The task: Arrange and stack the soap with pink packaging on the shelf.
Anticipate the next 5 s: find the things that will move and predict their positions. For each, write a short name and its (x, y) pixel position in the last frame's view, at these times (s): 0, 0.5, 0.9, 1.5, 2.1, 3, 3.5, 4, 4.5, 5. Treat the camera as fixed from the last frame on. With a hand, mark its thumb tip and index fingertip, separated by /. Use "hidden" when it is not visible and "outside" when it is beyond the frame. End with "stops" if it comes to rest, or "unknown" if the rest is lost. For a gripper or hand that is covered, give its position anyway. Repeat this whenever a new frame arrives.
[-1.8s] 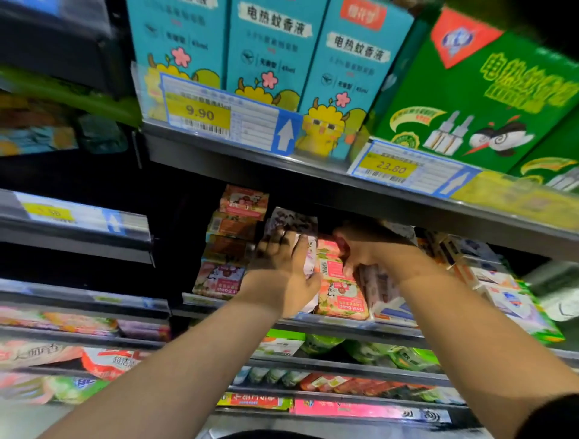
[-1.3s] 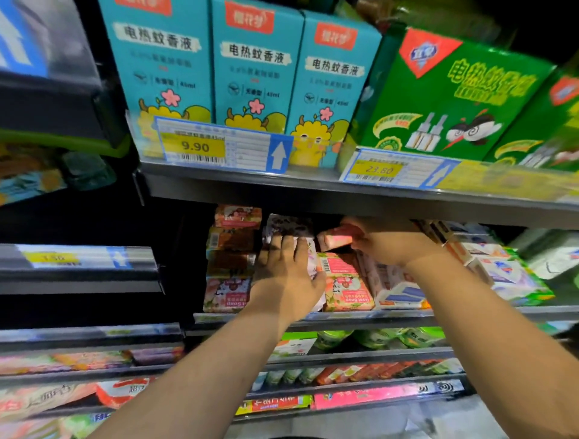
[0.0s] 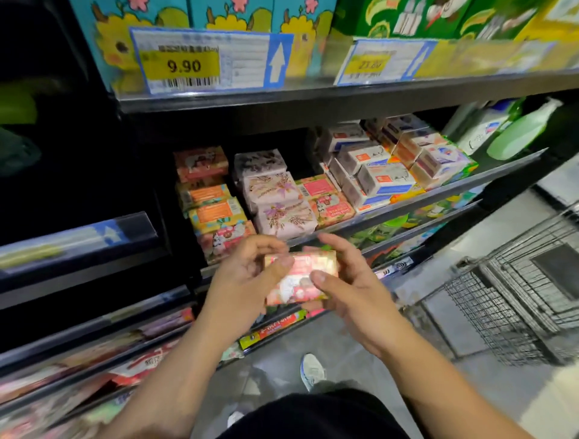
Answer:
pink floral soap box: (301, 276) (304, 287) (333, 281) (422, 235) (447, 225) (438, 224) (402, 241) (388, 222) (315, 237) (242, 184)
left hand: (293, 258)/(287, 245) (301, 286)/(287, 270) (344, 319)/(332, 261) (434, 247)/(409, 231) (483, 231)/(451, 198) (441, 255)/(419, 224) (405, 228)/(389, 239) (383, 239)/(367, 206) (282, 254)/(279, 208) (253, 238)/(195, 214)
right hand: (309, 273)/(311, 242) (311, 295)/(305, 277) (345, 279)/(336, 255) (445, 230)/(425, 231) (429, 262)/(414, 232) (449, 234)/(444, 189) (410, 214)/(401, 230) (429, 205)/(393, 214) (330, 258)/(324, 221) (249, 200)/(247, 173)

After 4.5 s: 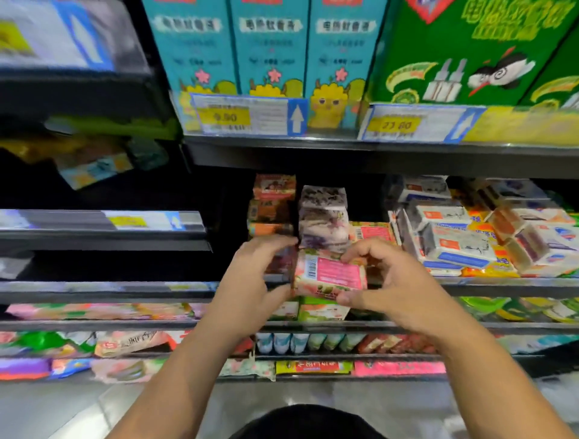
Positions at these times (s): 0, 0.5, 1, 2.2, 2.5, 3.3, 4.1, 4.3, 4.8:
pink floral soap box: (329, 275) (291, 209) (268, 206) stops
pink floral soap box: (372, 234) (372, 234) (372, 234) (363, 230) (364, 232) (394, 206) (523, 318) (543, 310) (505, 294)
left hand: (297, 281)/(302, 238) (288, 261)/(250, 225) (288, 262)/(249, 228) (347, 232)/(329, 216) (349, 231)/(334, 208) (346, 229)/(331, 237) (521, 328)/(529, 286) (561, 337)/(545, 285) (531, 321)/(494, 269)
right hand: (338, 301)/(343, 263) (291, 225)/(297, 201) (275, 213)/(282, 204) (383, 245)/(364, 217) (388, 242)/(363, 216) (397, 211)/(402, 186) (533, 279)/(509, 278) outside/(514, 288) (522, 275)/(509, 270)

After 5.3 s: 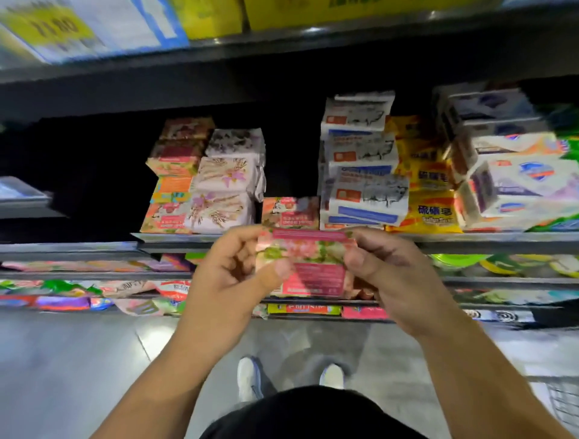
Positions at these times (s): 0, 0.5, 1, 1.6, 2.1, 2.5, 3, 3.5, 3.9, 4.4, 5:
pink floral soap box: (306, 263) (312, 257) (351, 261) (308, 287) (286, 281) (230, 271) (228, 292) (181, 285) (224, 231) (198, 171) (163, 186)
left hand: (295, 267)/(281, 236) (301, 287)/(295, 235) (342, 290)/(338, 252) (311, 327)/(285, 242) (271, 326)/(250, 260) (226, 313)/(204, 246) (197, 261)/(211, 278) (145, 278)/(126, 255) (199, 251)/(188, 193) (205, 255)/(198, 200) (190, 261)/(187, 201)
right hand: (343, 244)/(321, 241) (361, 258)/(327, 224) (377, 265)/(378, 233) (273, 334)/(287, 282) (283, 302)/(328, 231) (215, 305)/(246, 231) (236, 278)/(241, 298) (169, 307)/(193, 283) (218, 261)/(218, 229) (189, 181)/(196, 157) (155, 198)/(163, 179)

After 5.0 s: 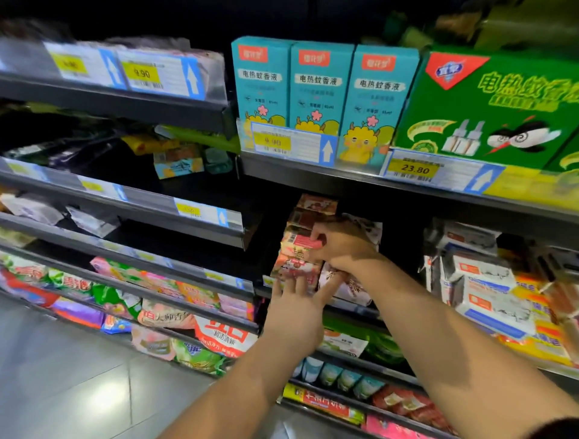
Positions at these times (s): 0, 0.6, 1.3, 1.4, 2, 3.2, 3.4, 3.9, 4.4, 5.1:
pink floral soap box: (401, 301) (401, 301) (395, 302) (398, 303) (405, 292) (297, 283) (306, 273) (342, 262) (334, 271) (362, 327)
left hand: (316, 314)/(339, 265) (302, 304)/(341, 264) (303, 292)/(344, 256) (303, 292)/(344, 256) (309, 290)/(333, 246) (302, 265)/(294, 257) (297, 246)/(298, 241) (338, 275)/(330, 248) (329, 291)/(330, 249) (340, 355)/(355, 317)
right hand: (303, 252)/(311, 240) (411, 291)/(403, 273) (407, 304)/(402, 284) (406, 306)/(402, 281) (397, 302)/(419, 284) (327, 271)/(319, 265) (321, 278)/(328, 251) (366, 278)/(358, 256) (362, 273)/(354, 255) (373, 341)/(400, 322)

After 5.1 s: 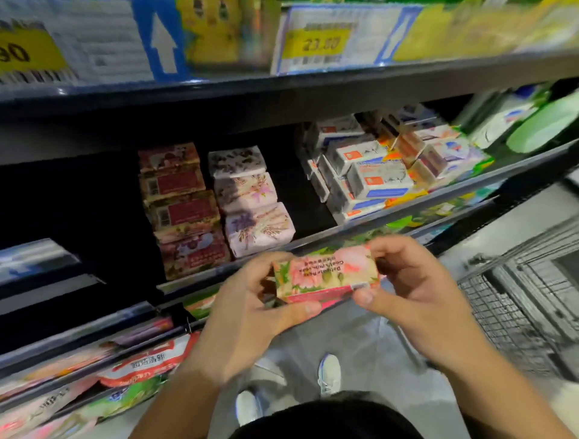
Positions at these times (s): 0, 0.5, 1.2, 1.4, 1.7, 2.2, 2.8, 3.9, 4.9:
pink floral soap box: (326, 276) (451, 267) outside outside outside outside (355, 244) (210, 253) (321, 204)
left hand: (321, 319)/(310, 268) (498, 302)/(467, 235) (563, 274)/(543, 217) outside (559, 250)/(568, 267) outside (382, 270)/(342, 223) (214, 277)/(202, 235) (278, 223)/(270, 196)
right hand: (357, 290)/(362, 248) (404, 311)/(413, 258) outside outside outside outside (418, 261)/(393, 213) (271, 222)/(259, 203) (334, 212)/(326, 188)

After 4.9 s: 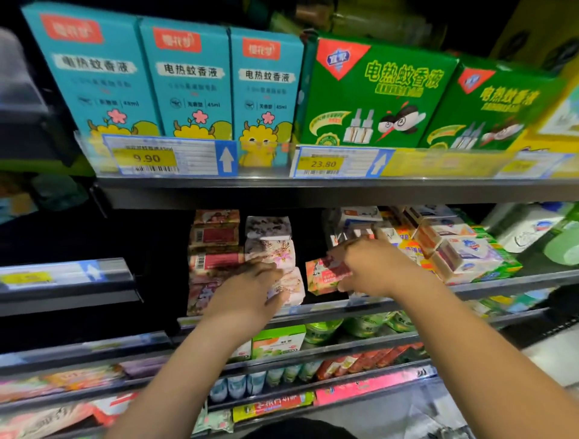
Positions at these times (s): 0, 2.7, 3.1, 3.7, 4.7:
pink floral soap box: (214, 235) (350, 213) (340, 217) (321, 215) (307, 238)
pink floral soap box: (216, 261) hidden (321, 261) stops
pink floral soap box: (327, 274) (323, 286) stops
right hand: (339, 283)/(336, 261) (354, 219)/(357, 221) (351, 223)/(347, 222) (324, 221)/(326, 220) (304, 224)/(300, 225)

